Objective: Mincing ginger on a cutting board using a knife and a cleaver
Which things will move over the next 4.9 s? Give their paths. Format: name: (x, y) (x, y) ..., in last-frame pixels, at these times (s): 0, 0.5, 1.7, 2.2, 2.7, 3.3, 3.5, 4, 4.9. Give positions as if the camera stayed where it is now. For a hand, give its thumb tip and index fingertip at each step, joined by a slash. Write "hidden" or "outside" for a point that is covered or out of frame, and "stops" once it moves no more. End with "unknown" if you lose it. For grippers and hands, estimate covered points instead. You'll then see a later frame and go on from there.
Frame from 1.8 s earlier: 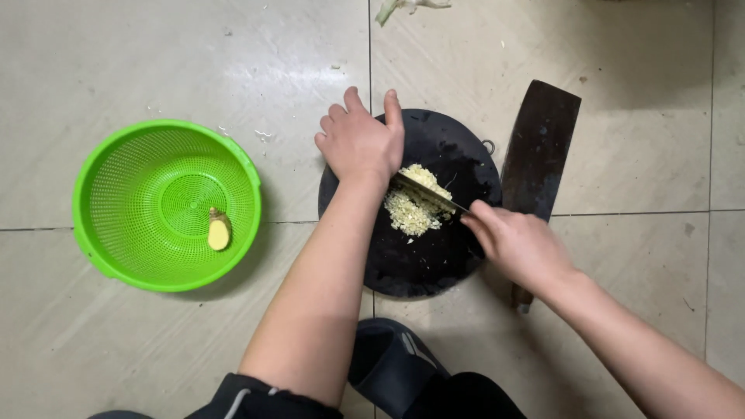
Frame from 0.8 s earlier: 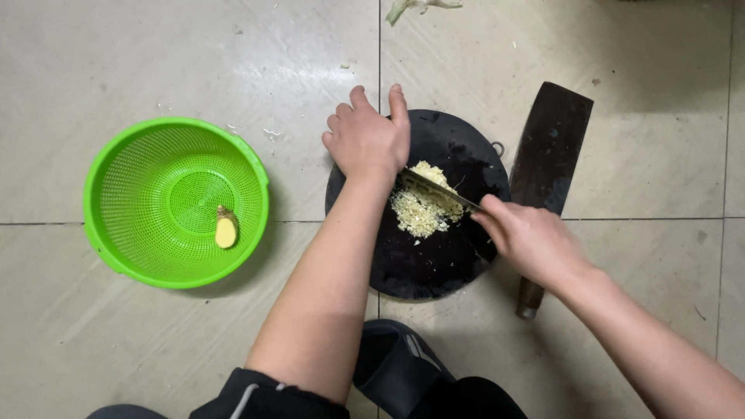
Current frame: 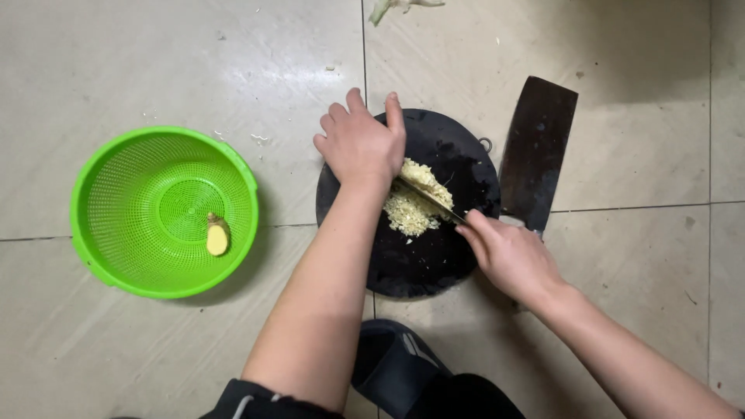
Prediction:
steel knife with wooden handle: (435, 204) (433, 198) (445, 194) (442, 200) (435, 206) (445, 190) (456, 181) (443, 193) (439, 194)
right hand: (464, 234)/(473, 236) (470, 226)/(479, 227) (480, 216)/(487, 213) (486, 226)/(491, 230) (465, 233)/(473, 235) (484, 206)/(490, 206) (501, 195)/(501, 192) (476, 215)/(483, 212) (472, 221)/(480, 219)

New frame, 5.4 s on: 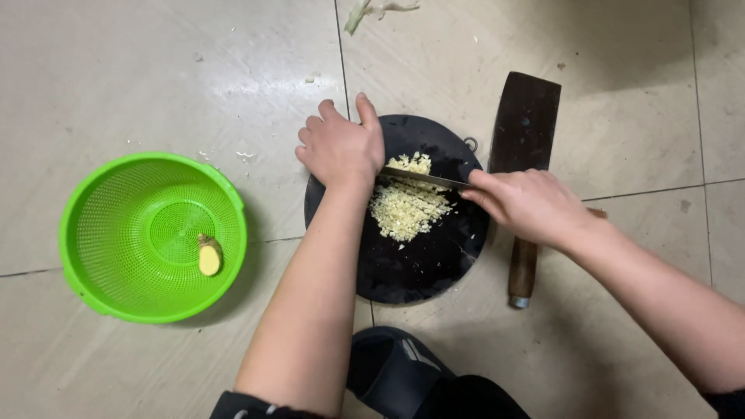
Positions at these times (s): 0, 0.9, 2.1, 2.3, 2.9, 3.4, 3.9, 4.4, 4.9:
steel knife with wooden handle: (435, 180) (421, 193) (435, 189) (433, 178) (419, 190) (421, 195) (418, 195) (409, 204) (415, 199)
left hand: (363, 97)/(332, 109) (363, 95)/(331, 107) (376, 102)/(344, 118) (375, 84)/(346, 106) (372, 97)/(344, 114) (367, 95)/(340, 115) (368, 94)/(340, 111) (369, 95)/(343, 109) (380, 98)/(350, 110)
right hand: (476, 193)/(478, 191) (461, 217)/(467, 219) (478, 210)/(488, 209) (468, 196)/(479, 198) (454, 211)/(466, 213) (456, 217)/(465, 219) (450, 220)/(459, 220) (438, 233)/(443, 232) (443, 225)/(451, 224)

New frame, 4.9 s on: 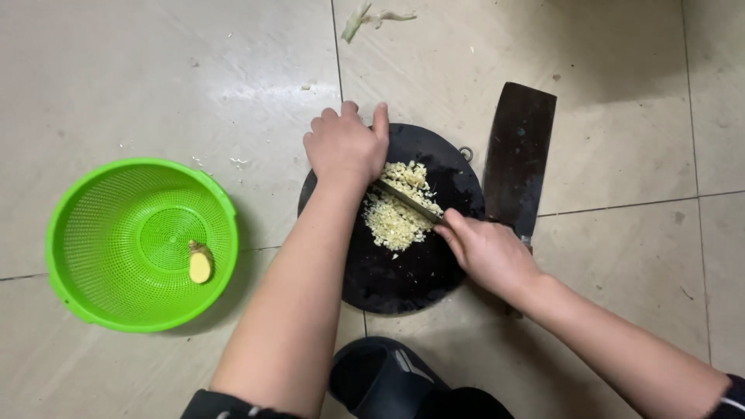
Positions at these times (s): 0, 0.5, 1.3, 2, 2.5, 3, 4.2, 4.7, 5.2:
steel knife with wooden handle: (417, 206) (428, 191) (437, 178) (431, 195) (418, 208) (427, 199) (434, 189) (441, 182) (427, 201)
left hand: (382, 104)/(353, 115) (374, 101)/(347, 117) (375, 86)/(350, 111) (375, 97)/(356, 116) (378, 103)/(357, 117) (381, 98)/(359, 114) (387, 100)/(360, 116) (382, 96)/(357, 115) (393, 101)/(362, 112)
right hand: (445, 233)/(453, 232) (467, 211)/(476, 212) (475, 197)/(487, 200) (470, 217)/(477, 219) (447, 240)/(454, 240) (464, 224)/(473, 226) (471, 211)/(480, 211) (484, 199)/(487, 198) (461, 226)/(466, 229)

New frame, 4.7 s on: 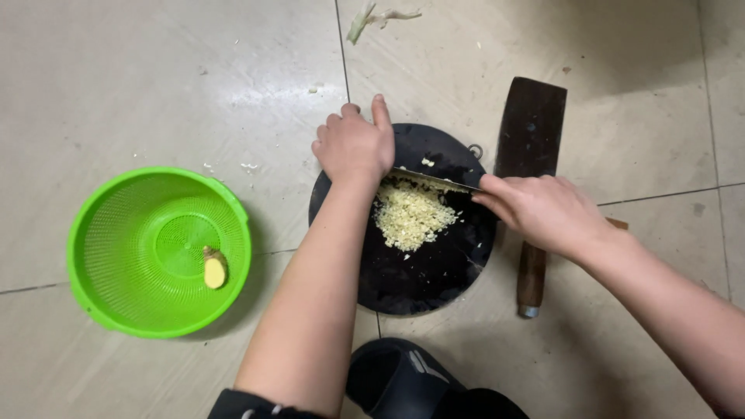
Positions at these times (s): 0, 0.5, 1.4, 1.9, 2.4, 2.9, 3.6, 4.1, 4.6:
steel knife with wooden handle: (442, 182) (430, 201) (426, 212) (423, 217) (426, 212) (445, 168) (420, 212) (420, 218) (425, 213)
left hand: (381, 98)/(357, 117) (392, 103)/(363, 114) (379, 103)/(355, 114) (389, 109)/(363, 115) (384, 105)/(356, 116) (386, 82)/(360, 92) (370, 119)/(342, 123) (370, 121)/(346, 125) (377, 118)/(351, 126)
right hand: (486, 198)/(489, 196) (464, 225)/(469, 228) (456, 243)/(466, 248) (447, 247)/(450, 239) (459, 242)/(467, 245) (482, 183)/(491, 185) (450, 234)/(460, 236) (455, 245)/(461, 246) (456, 234)/(466, 236)

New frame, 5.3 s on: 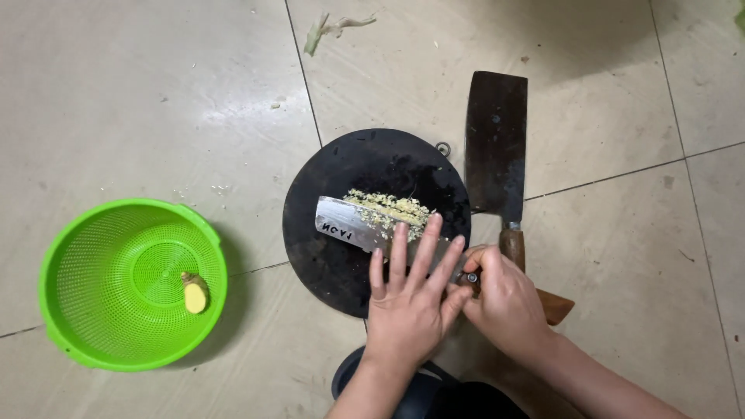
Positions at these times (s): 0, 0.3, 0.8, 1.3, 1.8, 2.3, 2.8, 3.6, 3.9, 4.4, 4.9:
steel knife with wooden handle: (413, 247) (423, 245) (449, 254) (498, 278) (444, 238) (434, 232) (439, 257) (432, 269) (416, 277) (433, 249) (423, 273)
pile of minced ginger: (390, 211) (398, 212) (395, 213) (391, 222) (391, 222) (381, 221) (380, 223) (397, 222) stops
left hand: (471, 287)/(457, 235) (461, 276)/(440, 220) (439, 266)/(412, 209) (422, 259)/(388, 205) (463, 322)/(444, 261) (462, 303)/(432, 240) (437, 274)/(401, 217) (322, 242)/(389, 214) (324, 246)/(387, 225) (331, 256)/(402, 232) (315, 264)/(391, 235)
right hand: (454, 287)/(472, 266) (462, 290)/(483, 273) (487, 295)/(514, 285) (545, 331)/(559, 301) (477, 277)/(456, 278) (465, 270)/(446, 274) (475, 300)/(452, 295) (481, 317)/(470, 294) (478, 313)/(463, 292) (480, 299)/(472, 274) (474, 308)/(462, 288)

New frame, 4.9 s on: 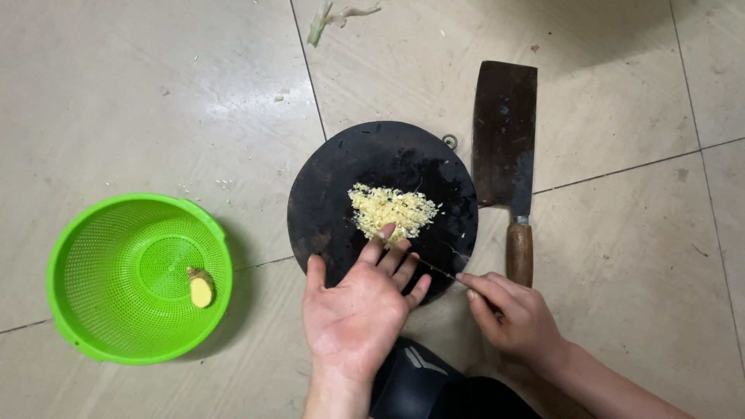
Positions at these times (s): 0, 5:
steel knife with wooden handle: (421, 262) (417, 185)
left hand: (312, 252)/(388, 223) (342, 218)/(268, 190)

